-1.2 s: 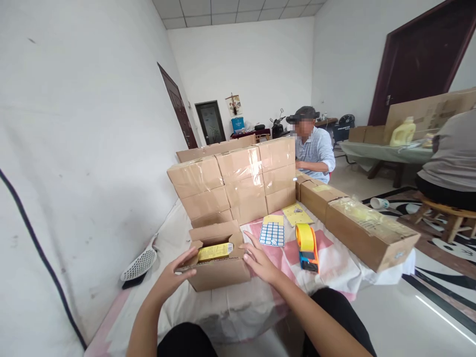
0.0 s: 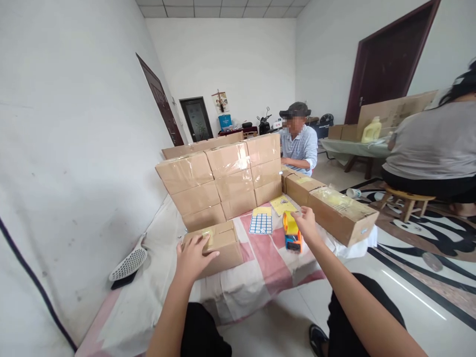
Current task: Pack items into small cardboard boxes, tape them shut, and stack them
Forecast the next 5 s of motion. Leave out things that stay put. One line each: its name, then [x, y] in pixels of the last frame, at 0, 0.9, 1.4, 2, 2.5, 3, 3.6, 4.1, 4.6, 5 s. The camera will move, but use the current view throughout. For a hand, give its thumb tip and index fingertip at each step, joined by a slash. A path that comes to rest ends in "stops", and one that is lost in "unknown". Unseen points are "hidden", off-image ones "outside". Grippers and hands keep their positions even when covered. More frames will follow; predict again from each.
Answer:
small cardboard box: [213, 249] [204, 250] [204, 250] [204, 250] [204, 250] [204, 250] [210, 249] [211, 249] [213, 248] [282, 232]
tape dispenser with yellow roll: [292, 231] [281, 235] [288, 223] [323, 215] [287, 229] stops
strip of clear tape: hidden hidden [289, 260] [260, 253] [253, 246] [261, 241] [220, 239] [223, 236] hidden hidden
left hand: [214, 250]/[209, 236] [280, 243]/[281, 247] [290, 257]/[287, 264] [261, 250]/[259, 255] [257, 242]/[255, 241] [263, 245]/[262, 243] [220, 249]/[214, 232] [216, 252]/[220, 236] [219, 253]/[226, 241] [233, 246]/[235, 230]
right hand: [291, 211]/[299, 206] [291, 221]/[286, 230] [300, 208]/[291, 213] [335, 198]/[320, 203] [285, 212]/[288, 216] [266, 239]/[264, 242] [218, 227]/[216, 230] [224, 230]/[220, 224] [232, 269]/[237, 223] [308, 263]/[321, 220]

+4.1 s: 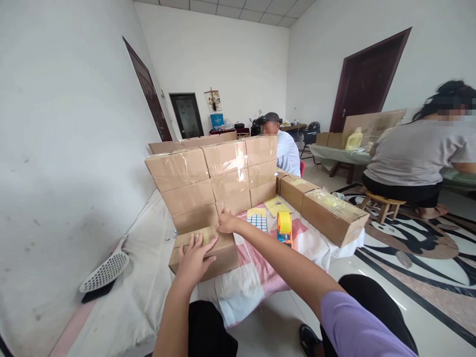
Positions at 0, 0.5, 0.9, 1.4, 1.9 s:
small cardboard box: [205, 253] [208, 251] [286, 234] [457, 285] [367, 240]
left hand: [211, 256]/[215, 238] [215, 257]/[222, 243] [233, 249]/[236, 232] [235, 247]/[236, 231] [241, 245]/[242, 232]
right hand: [219, 232]/[215, 225] [230, 274]/[234, 224] [313, 266]/[324, 221] outside [379, 261]/[409, 243]

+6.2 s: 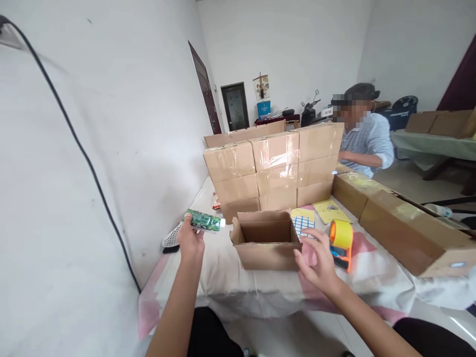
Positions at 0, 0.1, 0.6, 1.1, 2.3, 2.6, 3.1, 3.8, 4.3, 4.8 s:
small cardboard box: [266, 241] [266, 241] [265, 250] [271, 263] [270, 239] [270, 235] [273, 236] [274, 238] stops
tape dispenser with yellow roll: [341, 244] [341, 244] [341, 244] [341, 244] [341, 244] [341, 244] [341, 244] [336, 234] [332, 243] [330, 247]
green drink carton: [205, 220] [209, 220] [252, 229] [259, 251] [269, 243] hidden hidden hidden hidden hidden
left hand: [190, 214]/[189, 217] [195, 214]/[194, 217] [241, 237]/[229, 222] [248, 264]/[239, 232] [248, 252]/[249, 251] [252, 244]/[250, 237] [251, 234]/[248, 231] [276, 246]/[273, 228] [278, 242]/[276, 228] [316, 260]/[310, 256]
right hand: [296, 251]/[297, 236] [284, 252]/[281, 237] [263, 244]/[253, 223] [266, 255]/[258, 245] [273, 234]/[267, 228] [306, 217]/[298, 218] [299, 225]/[301, 212] [328, 219]/[334, 208] [328, 233]/[326, 231] [340, 234]/[325, 235]

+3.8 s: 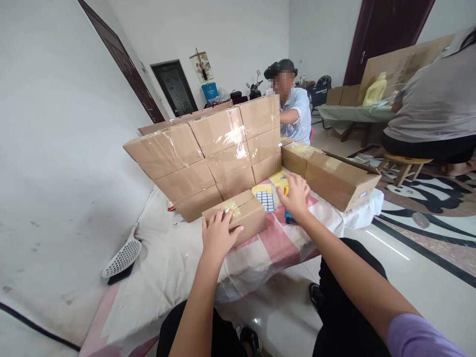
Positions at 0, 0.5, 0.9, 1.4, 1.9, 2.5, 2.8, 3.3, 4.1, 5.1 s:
tape dispenser with yellow roll: [287, 198] [286, 207] [280, 211] [283, 202] [287, 200] [292, 206] [317, 191] [293, 204] [290, 196] [290, 196]
strip of clear tape: hidden hidden hidden hidden [282, 230] [283, 233] [257, 233] [248, 220] [273, 226] [260, 204]
left hand: [239, 226]/[233, 211] [240, 222]/[237, 209] [273, 227]/[269, 224] [284, 226]/[278, 231] [291, 237]/[280, 237] [285, 238]/[282, 237] [257, 228]/[254, 228] [254, 220]/[246, 216] [261, 240]/[258, 243] [240, 225]/[236, 204]
right hand: [279, 187]/[283, 175] [282, 199]/[281, 198] [288, 196]/[278, 201] [294, 187]/[287, 198] [299, 184]/[293, 194] [304, 183]/[300, 188] [333, 167]/[323, 177] [289, 187]/[295, 187] [286, 207]/[287, 212] [262, 200]/[265, 208]

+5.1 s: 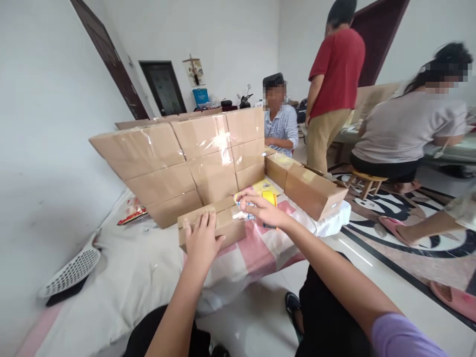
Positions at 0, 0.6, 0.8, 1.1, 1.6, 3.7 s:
small cardboard box: [213, 224] [212, 226] [211, 227] [211, 229] [212, 227] [411, 245]
strip of clear tape: [238, 210] [220, 211] [223, 211] [227, 215] [227, 215] hidden
left hand: [217, 231]/[214, 209] [218, 235]/[218, 211] [217, 234]/[221, 216] [215, 234]/[226, 216] [212, 234]/[228, 219] [230, 231]/[235, 230]
right hand: [240, 206]/[242, 214] [221, 207]/[222, 209] [221, 209]/[223, 194] [224, 205]/[224, 199] [227, 210]/[228, 204] [474, 278]/outside

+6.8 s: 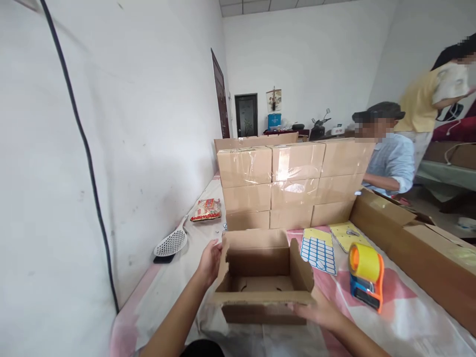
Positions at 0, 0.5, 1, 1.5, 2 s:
small cardboard box: [262, 278] [262, 273] [262, 268] [276, 302] [267, 275]
red snack bag: [206, 210] [214, 215] [227, 223] [252, 239] [258, 258]

